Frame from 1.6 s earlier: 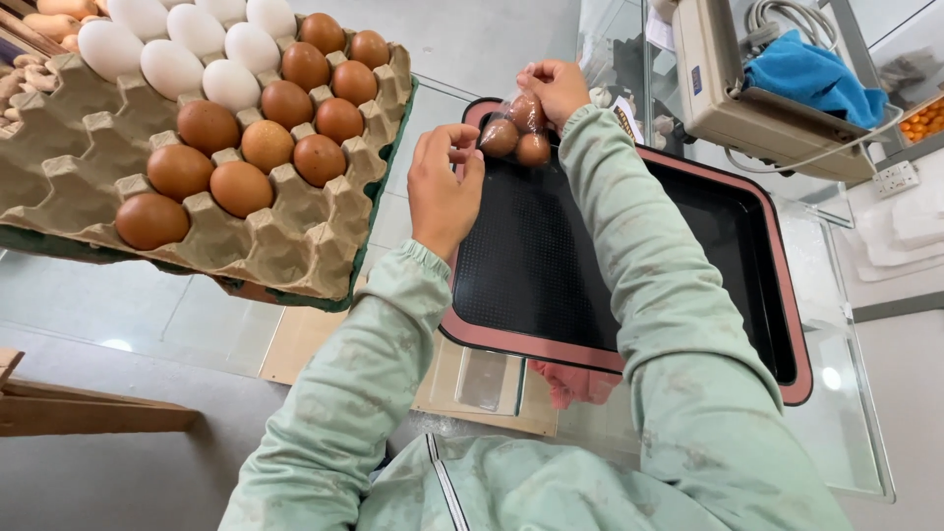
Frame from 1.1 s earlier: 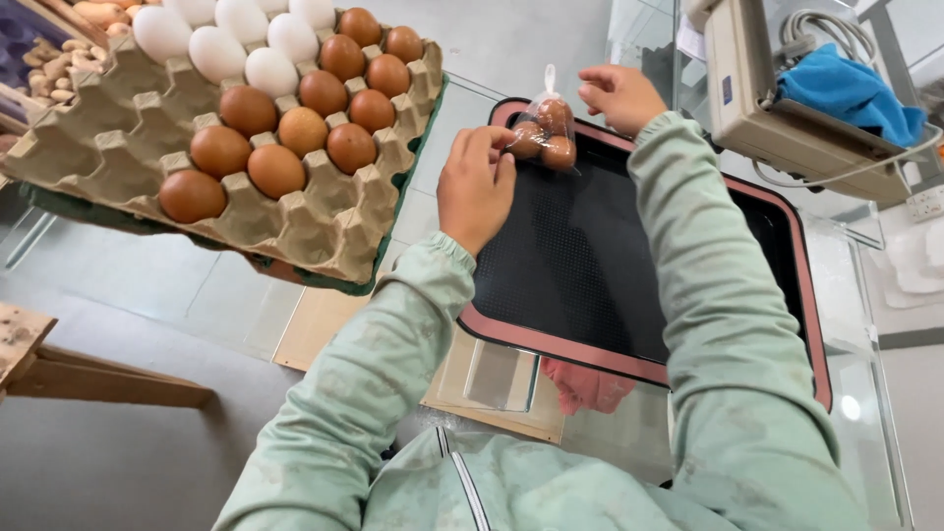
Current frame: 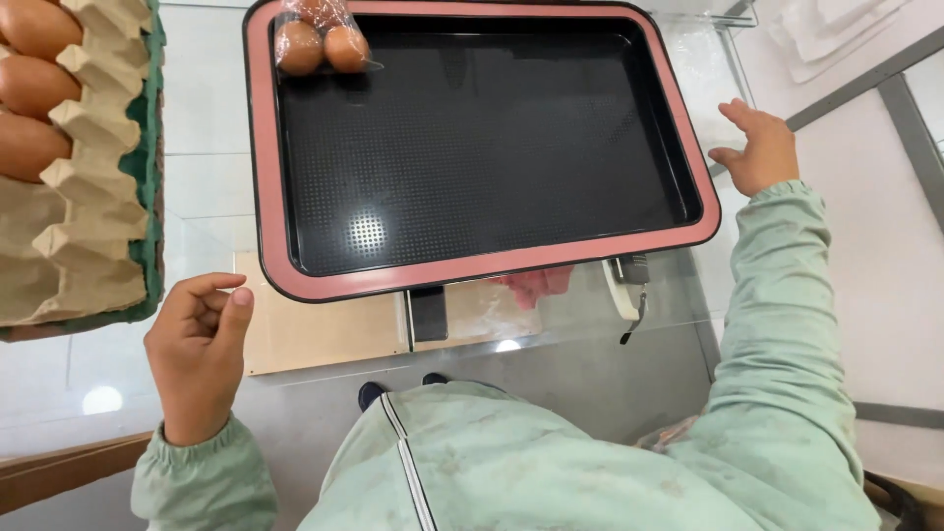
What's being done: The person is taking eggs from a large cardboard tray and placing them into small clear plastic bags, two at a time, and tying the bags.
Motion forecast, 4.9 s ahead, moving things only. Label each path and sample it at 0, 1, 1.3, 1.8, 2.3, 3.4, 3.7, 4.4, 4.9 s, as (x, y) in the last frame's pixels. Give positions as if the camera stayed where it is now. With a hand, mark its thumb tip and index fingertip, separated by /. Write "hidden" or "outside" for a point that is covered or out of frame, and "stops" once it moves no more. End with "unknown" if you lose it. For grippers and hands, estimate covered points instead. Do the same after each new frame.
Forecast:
small clear plastic bag: hidden (725, 93) (728, 117) (512, 100) (471, 120) (425, 253) (368, 278) (405, 384) (455, 360)
left hand: (239, 289)/(237, 285) (223, 292)/(220, 287) (225, 292)/(221, 288) (464, 187)/(468, 182) (365, 180)/(358, 163) (382, 236)/(355, 212) (353, 210)/(316, 209) (299, 274)/(344, 295) (364, 422)/(397, 239)
right hand: (718, 149)/(721, 108) (701, 125)/(765, 107) (749, 92)/(769, 86) outside/(542, 22) (460, 87)/outside (425, 188)/(417, 174) (427, 266)/(412, 229) (435, 319)/(435, 280) (435, 257)/(430, 243)

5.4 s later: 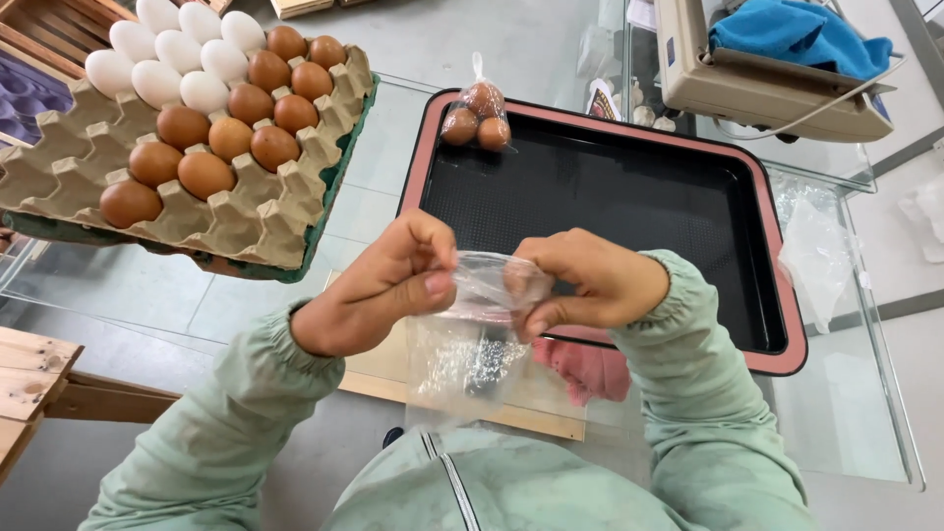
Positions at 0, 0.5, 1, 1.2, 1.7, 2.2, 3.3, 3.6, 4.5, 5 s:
small clear plastic bag: (472, 332) (482, 347) (475, 304) (466, 268) (455, 235) hidden (459, 228) (456, 229) (453, 222) (450, 218)
brown egg: (205, 174) (205, 174) (205, 174) (205, 174) (205, 174) (205, 167) (453, 215) hidden hidden (444, 212)
brown egg: (130, 204) (130, 204) (130, 204) (130, 204) (130, 204) (130, 204) (130, 204) (130, 204) (127, 209) (366, 141)
left hand: (444, 278)/(458, 258) (450, 332)/(434, 350) (447, 335)/(439, 327) (440, 294)/(432, 296) (442, 242)/(443, 241) (439, 237)/(443, 218) (452, 231)/(437, 228) (448, 231)/(434, 227) (454, 239)/(448, 221) (443, 237)/(428, 214)
right hand: (528, 325)/(522, 301) (517, 355)/(488, 297) (515, 339)/(523, 329) (497, 304)/(501, 285) (338, 186)/(307, 161) (227, 167)/(208, 169) (467, 225)/(451, 201) (464, 201)/(458, 202) (168, 192)/(143, 203) (390, 157)/(357, 124)

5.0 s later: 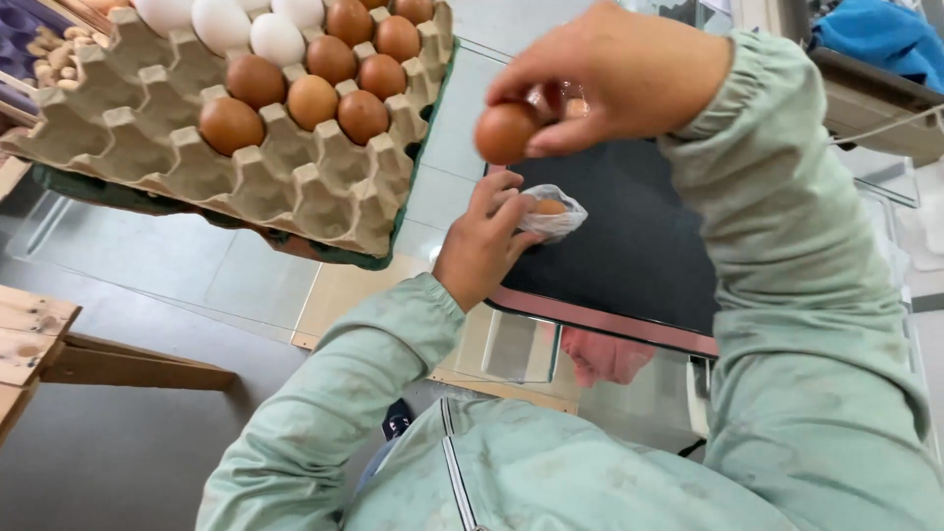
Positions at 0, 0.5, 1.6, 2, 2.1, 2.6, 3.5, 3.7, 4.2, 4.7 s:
small clear plastic bag: (550, 214) (546, 223) hidden hidden hidden (555, 215) (565, 225) (565, 224) (580, 229) (592, 219)
brown egg: (506, 131) (538, 201) hidden hidden hidden (558, 216) hidden hidden hidden hidden
brown egg: (232, 124) (232, 124) (230, 127) (232, 128) (226, 127) (542, 124) (567, 209) (568, 207) (576, 243) (594, 242)
left hand: (535, 233)/(529, 209) (531, 229)/(521, 191) (544, 241)/(516, 223) (547, 238)/(522, 215) (547, 240)/(524, 209) (545, 246)/(534, 190) (544, 237)/(564, 200) (549, 238)/(561, 213) (551, 224)/(549, 202) (558, 199)/(565, 186)
right hand: (527, 151)/(493, 109) (557, 213)/(536, 176) (299, 135)/(241, 111) (274, 120)/(219, 123) (268, 125)/(215, 112) (565, 148)/(533, 100) (601, 249)/(593, 210) (583, 244)/(589, 221) (639, 242)/(645, 231) (665, 196)/(658, 151)

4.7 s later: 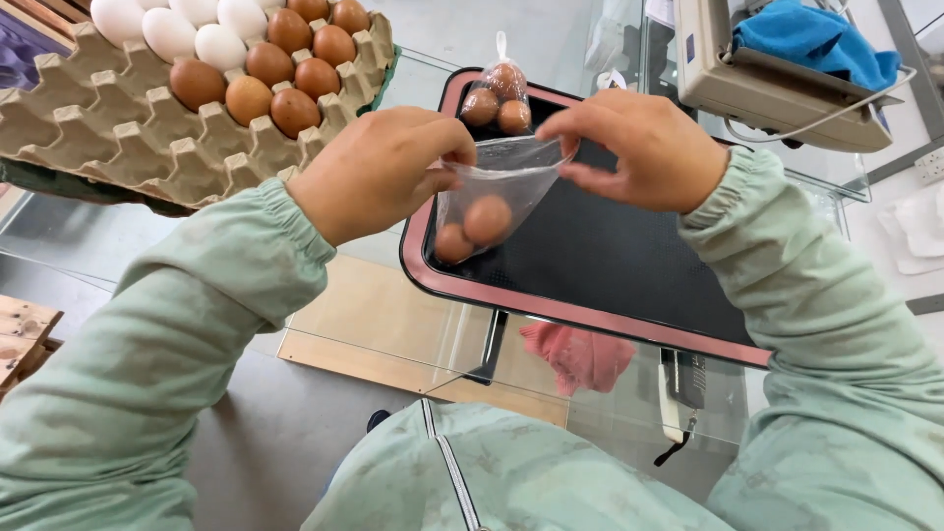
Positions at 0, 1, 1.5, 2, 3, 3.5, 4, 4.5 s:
small clear plastic bag: (490, 199) (490, 238) (501, 226) (505, 223) (529, 234) (533, 233) (523, 223) (533, 227)
left hand: (455, 180)/(458, 167) (451, 234)/(446, 238) (462, 243)/(457, 233) (483, 209)/(491, 212) (546, 182)/(546, 181) (550, 175)/(545, 174) (536, 167)/(538, 162) (541, 204)/(540, 173)
right hand: (561, 178)/(543, 134) (518, 228)/(511, 252) (537, 202)/(517, 214) (549, 215)/(510, 173) (525, 204)/(535, 210) (544, 198)/(545, 187) (547, 188)/(538, 174) (554, 198)/(546, 188)

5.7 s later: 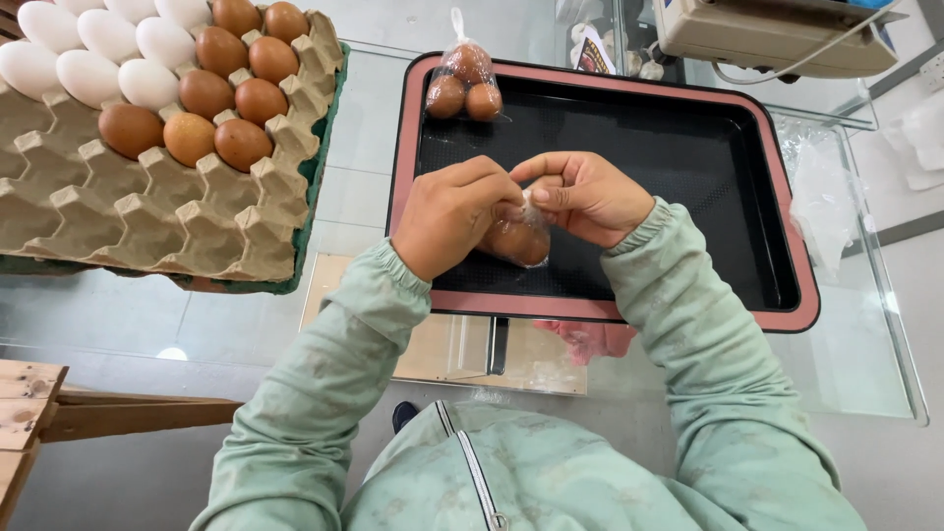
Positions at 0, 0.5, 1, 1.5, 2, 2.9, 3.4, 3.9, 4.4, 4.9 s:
small clear plastic bag: (516, 236) (521, 228) (509, 225) (501, 237) (557, 125) (532, 84) stops
left hand: (512, 186)/(517, 204) (516, 219)/(512, 231) (507, 191)/(504, 201) (512, 184)/(506, 185) (449, 153)/(451, 147) (446, 155)/(448, 148) (447, 158)/(451, 149) (467, 184)/(469, 175) (483, 245)/(461, 238) (479, 230)/(469, 224)
right hand: (530, 198)/(512, 177) (538, 160)/(544, 152) (523, 175)/(530, 169) (496, 211)/(511, 208) (561, 70)/(567, 85) (524, 25)/(521, 37) (448, 28)/(438, 18) (404, 103)/(392, 74) (853, 211)/(864, 173) (798, 216)/(807, 208)

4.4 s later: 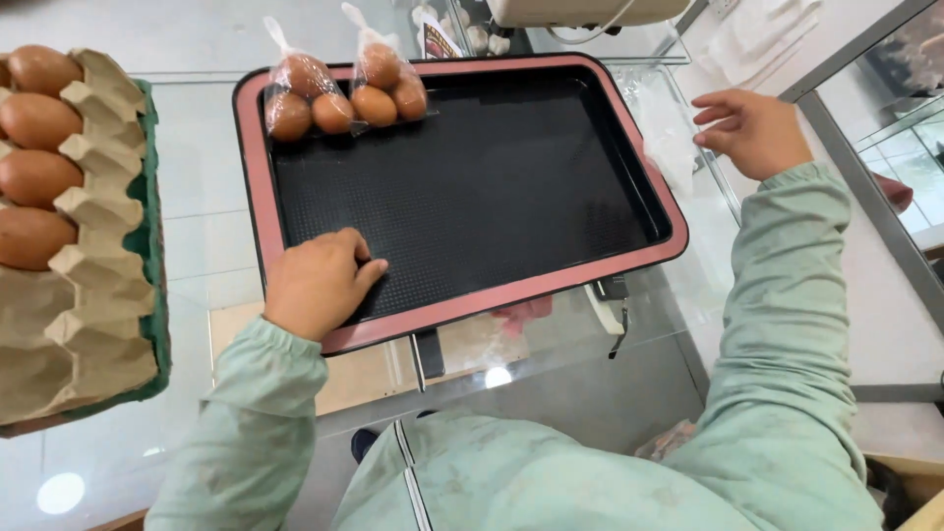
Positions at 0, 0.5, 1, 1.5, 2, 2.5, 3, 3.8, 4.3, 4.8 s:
small clear plastic bag: (667, 136) (658, 138) (569, 135) (466, 241) (482, 336) (472, 309) (448, 309) (474, 365) (407, 253) (381, 232)
left hand: (381, 263)/(356, 262) (371, 251)/(359, 247) (474, 228)/(512, 237) (421, 202)/(434, 212) (442, 319)/(400, 303) (370, 224)/(395, 265) (427, 296)/(382, 311) (452, 443)/(414, 414) (383, 309)/(367, 302) (364, 256)/(358, 263)
right hand: (692, 143)/(692, 107) (653, 154)/(658, 145) (597, 115)/(587, 118) (484, 242)/(462, 183) (522, 269)/(530, 251) (476, 277)/(481, 252) (487, 269)/(472, 235) (545, 376)/(522, 363) (437, 284)/(469, 276) (188, 214)/(152, 192)

